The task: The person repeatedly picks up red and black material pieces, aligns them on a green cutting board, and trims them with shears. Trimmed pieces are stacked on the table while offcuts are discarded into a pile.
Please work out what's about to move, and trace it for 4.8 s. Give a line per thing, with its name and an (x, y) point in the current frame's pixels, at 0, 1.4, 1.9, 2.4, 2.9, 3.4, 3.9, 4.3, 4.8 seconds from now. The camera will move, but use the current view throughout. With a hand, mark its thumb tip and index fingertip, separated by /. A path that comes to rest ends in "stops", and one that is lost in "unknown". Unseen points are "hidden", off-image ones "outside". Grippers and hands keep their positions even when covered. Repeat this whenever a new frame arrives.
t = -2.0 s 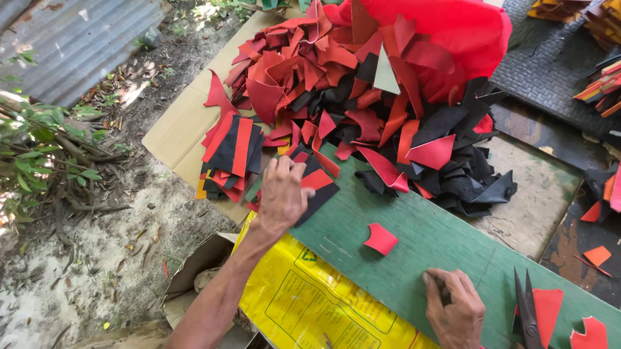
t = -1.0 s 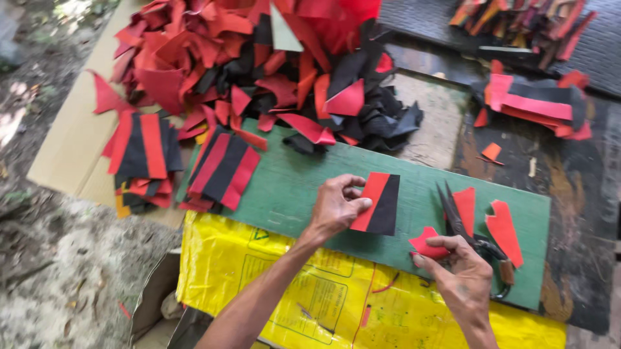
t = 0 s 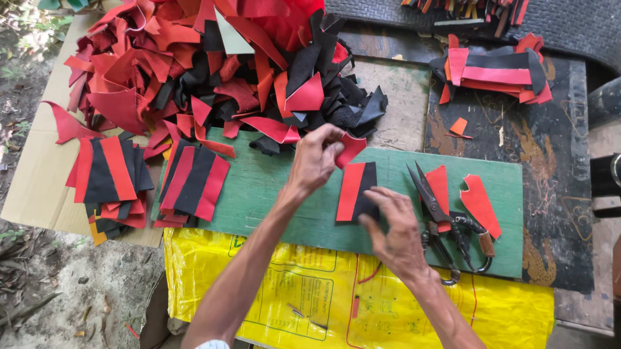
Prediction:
small notched red scrap: (349, 149) (368, 153) (301, 128) stops
long black leather piece: (302, 68) (302, 68) (302, 68) (278, 38) (276, 79) (322, 158) (310, 172) (305, 176) (325, 120)
left hand: (342, 145)/(345, 138) (356, 143)/(367, 136) (300, 81)/(297, 75) (282, 59)/(278, 40) (286, 90)/(282, 85) (311, 159)/(315, 151) (312, 178)/(314, 174) (313, 186)/(313, 178) (221, 38)/(220, 42)
right hand: (364, 221)/(370, 193) (342, 221)/(350, 181) (346, 219)/(355, 178) (344, 220)/(354, 180) (346, 221)/(354, 179) (365, 178)/(360, 168) (329, 194)/(336, 171) (335, 198)/(342, 218) (342, 138)/(344, 155)

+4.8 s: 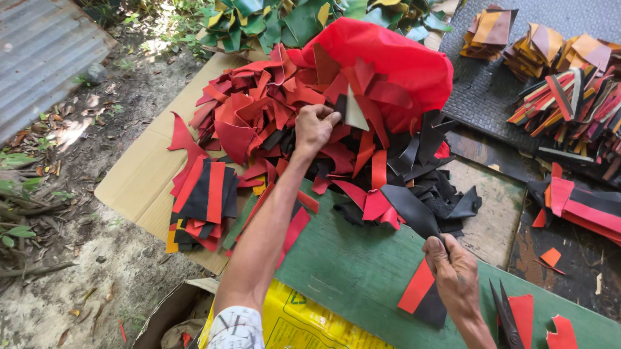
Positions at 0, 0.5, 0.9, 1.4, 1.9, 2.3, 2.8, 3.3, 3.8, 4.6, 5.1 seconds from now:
long black leather piece: (411, 210) (412, 189) (417, 192) (416, 196) (417, 191) (412, 175) (416, 174) (405, 172) stops
triangular black leather scrap: hidden hidden hidden hidden (360, 139) (360, 143) (324, 133) stops
small black leather strip: hidden hidden hidden hidden hidden hidden hidden (427, 186) (484, 281) (478, 330) outside
left hand: (342, 111)/(338, 112) (343, 120)/(338, 119) (374, 148)/(387, 141) (316, 149)/(324, 132) (345, 125)/(353, 119) (348, 125)/(358, 123) (361, 157)/(357, 145) (400, 199)/(401, 190) (456, 295)/(469, 267) (458, 331)/(456, 328) outside/(449, 346)
right hand: (431, 239)/(425, 255) (429, 210)/(424, 224) (432, 210)/(430, 223) (432, 214)/(430, 227) (435, 210)/(433, 219) (430, 190)/(442, 186) (433, 202)/(443, 186) (463, 214)/(450, 203) (474, 282)/(473, 266) (464, 326)/(456, 331) outside

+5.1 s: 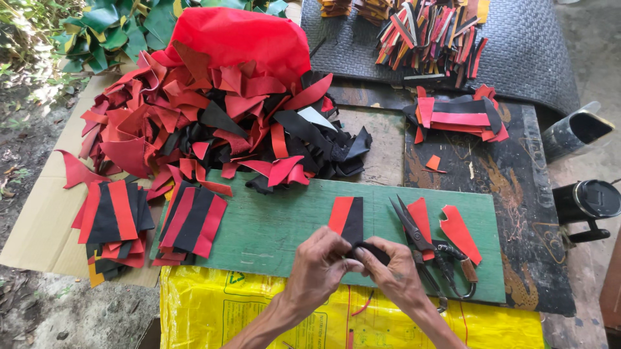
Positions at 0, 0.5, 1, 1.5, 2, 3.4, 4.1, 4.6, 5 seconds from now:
small black leather strip: (369, 251) (355, 259) (359, 254) (347, 181) (350, 185) stops
left hand: (357, 264)/(348, 246) (343, 261)/(342, 252) (341, 254)/(345, 246) (332, 176)/(333, 171) (336, 180)/(336, 179) (339, 193)/(334, 178) (340, 190)/(341, 171) stops
right hand: (357, 250)/(356, 258) (359, 269)/(361, 263) (361, 250)/(357, 241) (356, 232)/(354, 209) (355, 233)/(352, 205) (355, 236)/(349, 204) (351, 253)/(350, 211) (351, 252)/(350, 211) (348, 243)/(350, 209)

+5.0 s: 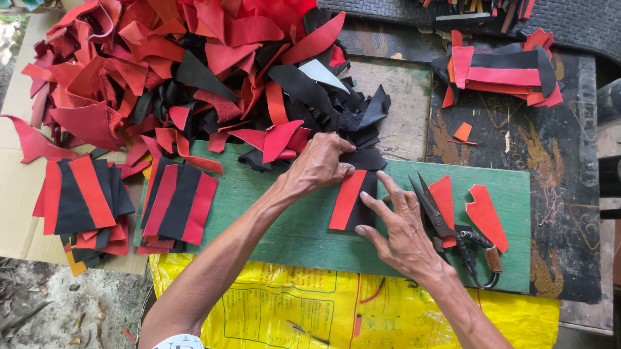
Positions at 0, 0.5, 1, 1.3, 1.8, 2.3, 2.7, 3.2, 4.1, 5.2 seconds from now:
small black leather strip: (364, 159) (362, 158) (360, 160) (360, 162) (360, 162) (360, 161) (362, 157) (364, 153) (396, 176) (337, 173)
large metal shears: (443, 230) (443, 230) (443, 230) (443, 230) (443, 230) (443, 230) (433, 220) (445, 231) (377, 251) (376, 258)
left hand: (349, 169)/(350, 146) (339, 160)/(334, 148) (337, 163)/(332, 152) (338, 165)/(331, 155) (339, 165)/(334, 153) (333, 164)/(330, 153) (334, 160)/(327, 152) (345, 160)/(333, 155) (373, 187)/(354, 180) (341, 201)/(327, 194)
right hand: (359, 232)/(362, 195) (356, 228)/(363, 197) (355, 230)/(361, 199) (353, 231)/(361, 199) (352, 230)/(356, 197) (352, 230)/(359, 200) (420, 247)/(430, 227) (454, 270)/(468, 241) (357, 276)/(359, 281) (352, 263)/(353, 277)

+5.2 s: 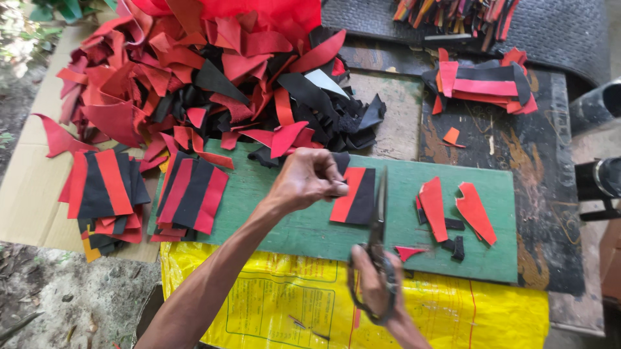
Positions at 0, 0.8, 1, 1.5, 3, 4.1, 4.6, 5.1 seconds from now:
small black leather strip: (340, 162) (362, 145) (367, 160) (364, 159) (360, 159) stops
large metal shears: (376, 242) (445, 192) (445, 192) (445, 192) (445, 192) (478, 200) stops
left hand: (343, 188)/(331, 182) (345, 145)/(352, 136) (350, 152)/(357, 144) (351, 148)/(359, 141) (344, 144)/(345, 143) (304, 223)/(302, 217) (425, 218)/(423, 212) (284, 111)/(268, 119)
right hand: (354, 247)/(354, 262) (387, 232)/(401, 205) (351, 224)/(358, 191) (352, 224)/(358, 190) (370, 218)/(378, 190) (478, 242)/(507, 219) (474, 246)/(485, 230) (469, 244)/(480, 226)

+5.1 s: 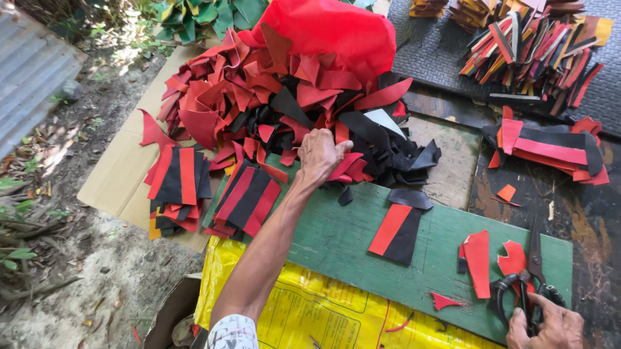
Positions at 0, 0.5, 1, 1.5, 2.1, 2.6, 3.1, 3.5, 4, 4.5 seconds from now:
rectangular orange-red leather strip: (342, 134) (315, 104) (303, 100) (367, 183) (283, 145) (384, 253) (393, 274) stops
left hand: (348, 143)/(330, 147) (319, 115)/(311, 102) (310, 117)/(308, 110) (375, 198)/(367, 194) (300, 163)/(294, 167) (362, 238)/(358, 234) (370, 261)/(366, 254) (355, 252)/(351, 247) (366, 278)/(367, 256) (369, 273)/(367, 257)
right hand: (519, 315)/(533, 298) (518, 309)/(533, 294) (516, 300)/(535, 286) (385, 215)/(382, 224) (362, 226)/(358, 219) (408, 268)/(408, 261) (418, 295)/(424, 279) (411, 293)/(411, 278) (413, 292)/(408, 279) (410, 286)/(411, 275)

